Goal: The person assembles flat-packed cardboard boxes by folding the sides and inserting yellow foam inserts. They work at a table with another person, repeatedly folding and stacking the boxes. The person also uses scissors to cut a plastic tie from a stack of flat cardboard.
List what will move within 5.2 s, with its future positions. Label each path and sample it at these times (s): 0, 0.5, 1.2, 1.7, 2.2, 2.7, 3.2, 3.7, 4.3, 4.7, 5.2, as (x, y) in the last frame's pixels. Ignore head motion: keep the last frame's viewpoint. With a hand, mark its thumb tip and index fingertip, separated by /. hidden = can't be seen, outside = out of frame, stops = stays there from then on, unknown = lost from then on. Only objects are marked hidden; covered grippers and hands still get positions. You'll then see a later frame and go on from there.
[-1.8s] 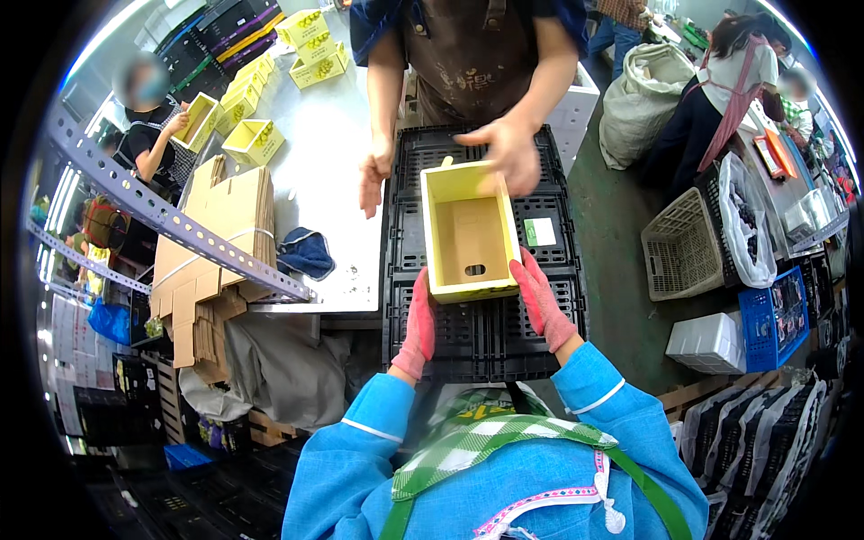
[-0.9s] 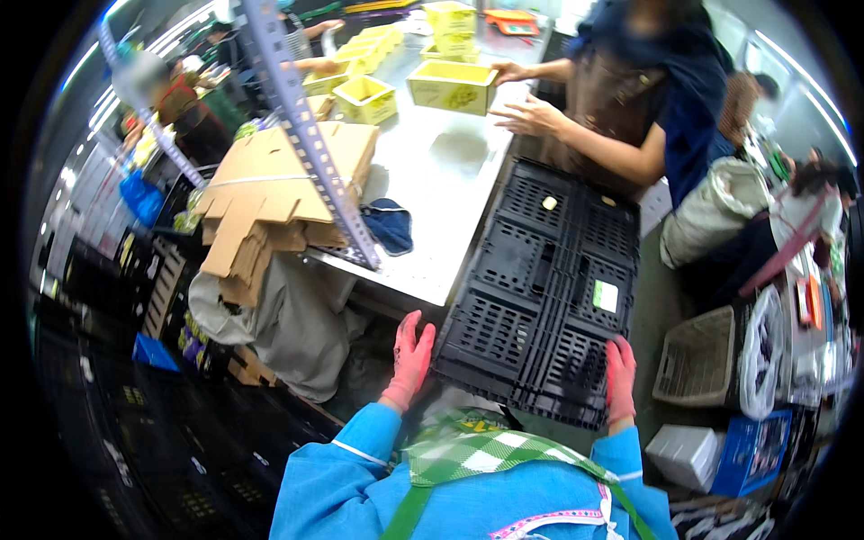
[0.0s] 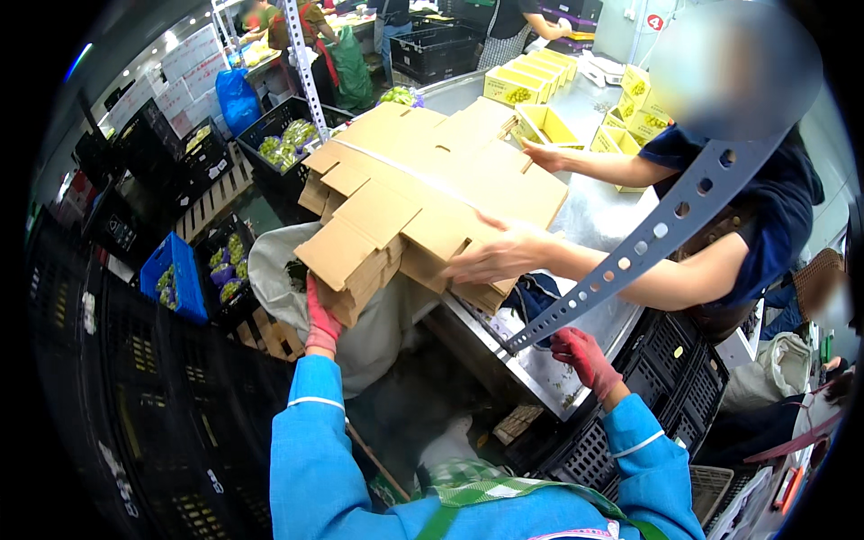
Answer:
stack of flat cardboard blanks: (425, 189) (434, 195) (477, 67) (656, 410) stops
white plastic strap: (421, 178) (442, 179) hidden hidden hidden (673, 408) stops
left hand: (306, 277)/(329, 268) (321, 269)/(319, 257) (420, 51)/(439, 53) outside (505, 332)/(504, 268) (600, 490)/(606, 483) (514, 538)/(504, 522) (512, 533)/(509, 526) (507, 535)/(506, 528) outside/(516, 535) (613, 535)/outside
right hand: (562, 330)/(552, 333) (554, 335)/(545, 336) (580, 325)/(567, 323) (650, 364)/(638, 360) (707, 450)/(700, 440) (658, 518)/(653, 515) outside outside (476, 528)/(473, 525) outside (672, 527)/(664, 524)

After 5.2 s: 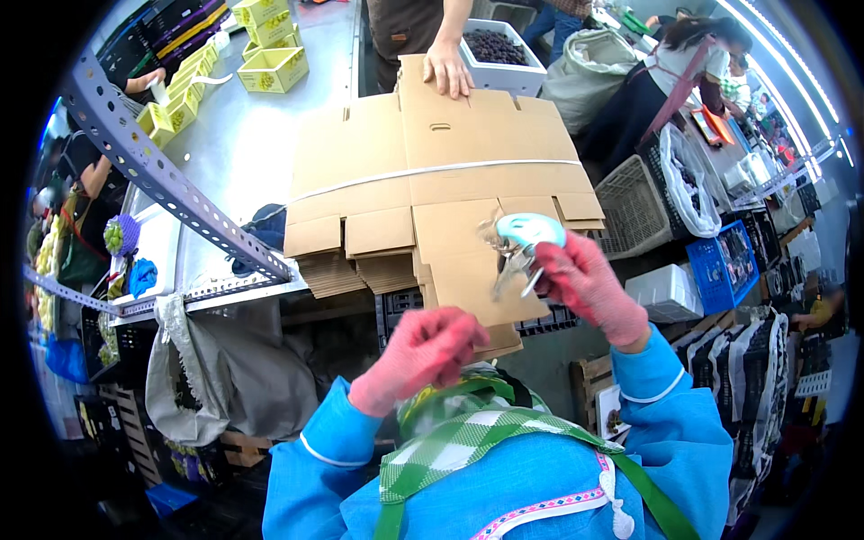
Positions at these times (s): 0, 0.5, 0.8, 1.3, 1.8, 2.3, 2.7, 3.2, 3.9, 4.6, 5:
light blue cutter with keys: (524, 240) (486, 264) (490, 264) (514, 174) (567, 301) (576, 290) (560, 372) (510, 407) (486, 409) hidden hidden
white plastic strap: (439, 167) (439, 167) (439, 167) (437, 184) (352, 179) (306, 296) (313, 350) (329, 319) (329, 319) (329, 319) hidden
left hand: (465, 321)/(477, 342) (464, 238)/(467, 237) (462, 217)/(463, 213) (453, 186)/(446, 177) (384, 139)/(381, 134) (355, 345)/(340, 330) (429, 416)/(396, 386) (483, 405)/(482, 393) (486, 393)/(482, 386) (506, 386)/(497, 375) (370, 293)/(360, 258)
right hand: (533, 247)/(527, 254) (496, 262)/(476, 247) (494, 238)/(481, 242) (497, 163)/(505, 171) (556, 262)/(553, 272) (575, 271)/(564, 273) (566, 343)/(553, 356) (513, 385)/(503, 392) (487, 415)/(478, 401) (497, 415)/(483, 406) (546, 289)/(559, 247)

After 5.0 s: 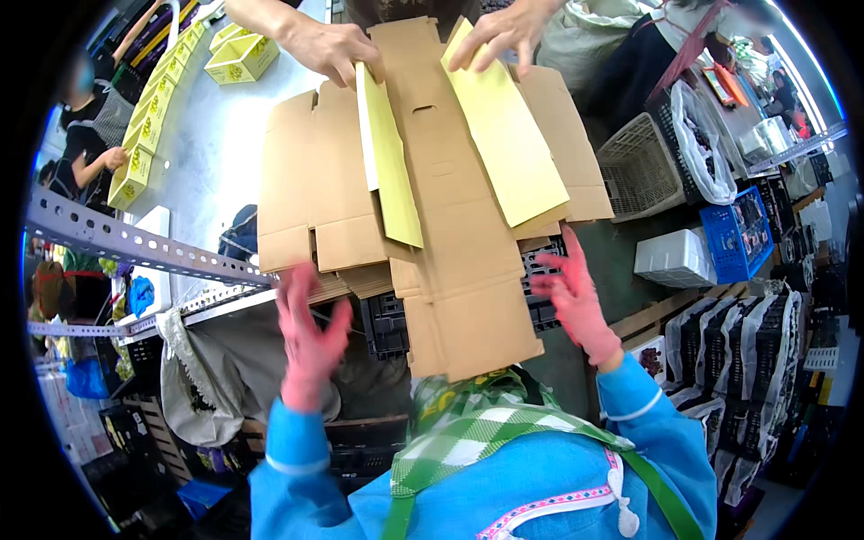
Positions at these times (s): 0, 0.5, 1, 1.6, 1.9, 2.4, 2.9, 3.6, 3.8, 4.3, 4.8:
yellow cardboard box: (448, 175) (441, 156) (435, 135) (436, 134) (445, 126) (441, 110) (439, 120) (436, 136) (431, 135) (425, 147) (437, 107)
left hand: (349, 307)/(329, 278) (366, 231)/(376, 203) (444, 219)/(458, 159) (461, 198)/(440, 192) (465, 192)/(453, 177) (431, 166)/(390, 131) (459, 214)/(441, 190) (479, 244)/(491, 203) (478, 242)/(493, 207) (458, 240)/(494, 208) (466, 196)/(438, 143)
right hand: (545, 285)/(560, 236) (541, 195)/(527, 186) (469, 191)/(465, 141) (503, 255)/(511, 235) (528, 207)/(536, 166) (471, 187)/(493, 118) (494, 196)/(494, 178) (502, 245)/(482, 188) (500, 241)/(477, 192) (487, 234)/(486, 155) (496, 196)/(469, 154)

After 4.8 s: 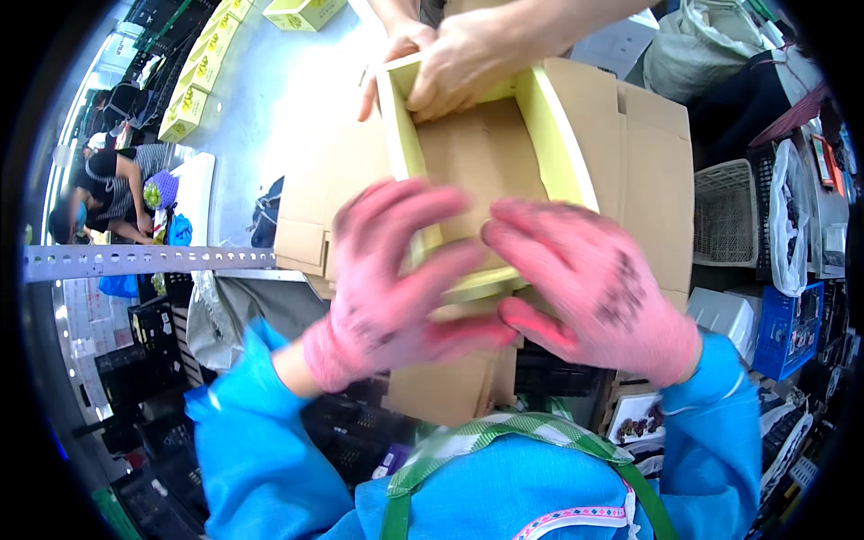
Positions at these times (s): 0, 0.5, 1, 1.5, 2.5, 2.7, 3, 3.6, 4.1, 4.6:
yellow cardboard box: (483, 169) (536, 209) (554, 196) (500, 159) (255, 62) stops
yellow cardboard box: hidden hidden hidden hidden (476, 201) (486, 199) (487, 200) (487, 216) (480, 204) (499, 167)
left hand: (485, 314)/(461, 247) (419, 304)/(435, 235) (380, 281)/(408, 215) (385, 222)/(420, 177) (288, 218)/(266, 218) (384, 236)/(360, 214) (396, 234)/(344, 203) (434, 298)/(453, 239) (414, 252)/(409, 220) (511, 255)/(489, 224)
right hand: (528, 312)/(511, 251) (517, 328)/(466, 299) (493, 326)/(460, 259) (591, 167)/(580, 145) (673, 257)/(697, 254) (605, 243)/(627, 235) (587, 277)/(632, 260) (530, 273)/(568, 206) (549, 292)/(585, 250) (545, 252)/(558, 236)

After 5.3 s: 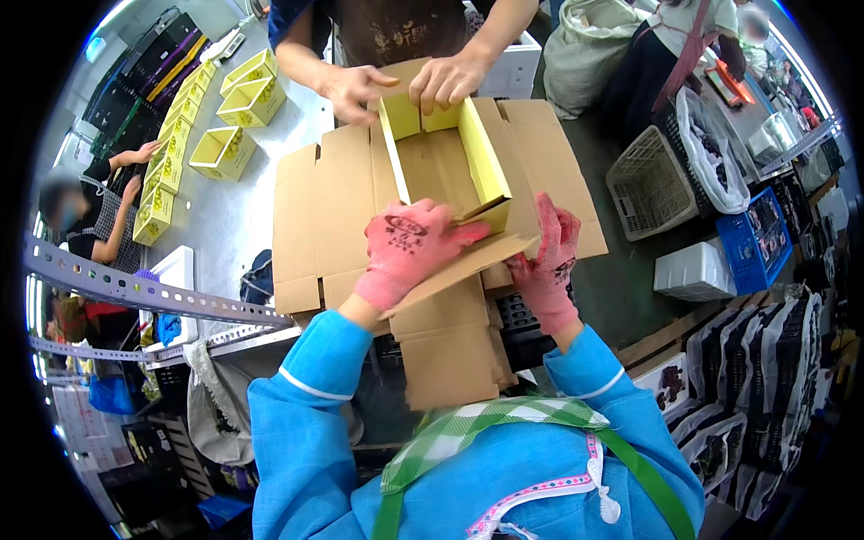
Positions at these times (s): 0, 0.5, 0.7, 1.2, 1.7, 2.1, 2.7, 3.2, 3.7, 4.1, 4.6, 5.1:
yellow cardboard box: (440, 175) (428, 177) (433, 175) (429, 173) (426, 189) (429, 209) (423, 202) (441, 196) (452, 189) (225, 159) stops
left hand: (471, 233)/(443, 228) (433, 226)/(407, 194) (451, 229)/(434, 192) (450, 249)/(442, 232) (462, 276)/(472, 243) (467, 275)/(494, 248) (461, 261)/(476, 247) (377, 234)/(382, 218) (385, 230)/(402, 213) (306, 256)/(318, 227) (352, 223)/(342, 202) (286, 260)/(272, 267)
right hand: (501, 243)/(540, 200) (485, 224)/(494, 171) (488, 228)/(490, 178) (492, 237)/(482, 210) (483, 252)/(489, 181) (483, 261)/(487, 196) (503, 248)/(492, 179) (466, 269)/(439, 262) (466, 267)/(441, 271) (540, 153)/(525, 118) (508, 165)/(507, 149) (575, 212)/(583, 208)

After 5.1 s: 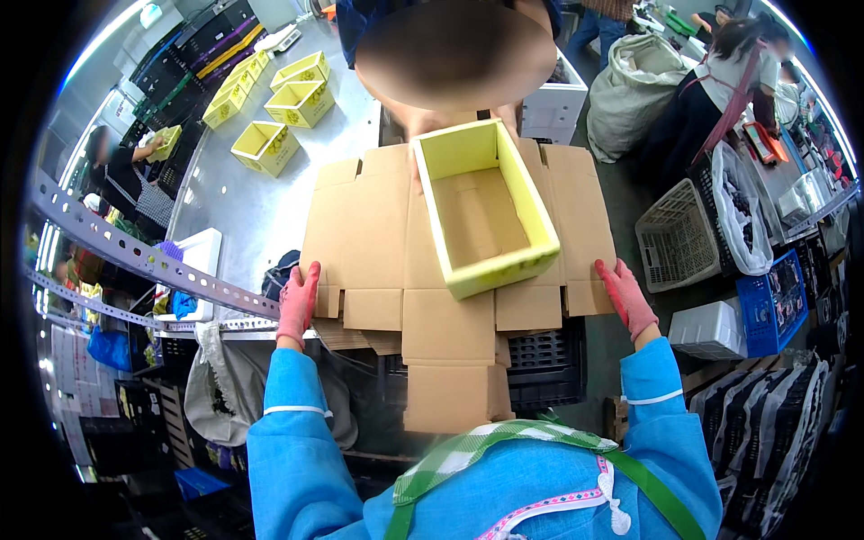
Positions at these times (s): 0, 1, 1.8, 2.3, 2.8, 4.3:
yellow cardboard box: hidden (455, 245) (464, 236) (462, 229) (467, 234) (470, 237)
left hand: (317, 263)/(301, 266) (313, 264)/(294, 248) (400, 277)/(354, 261) (475, 277)/(452, 261) (400, 331)/(411, 294) (491, 292)/(455, 289)
right hand: (601, 263)/(610, 259) (595, 244)/(606, 233) (543, 258)/(562, 248) (506, 241)/(527, 195) (554, 313)/(525, 291) (556, 348)/(537, 332)

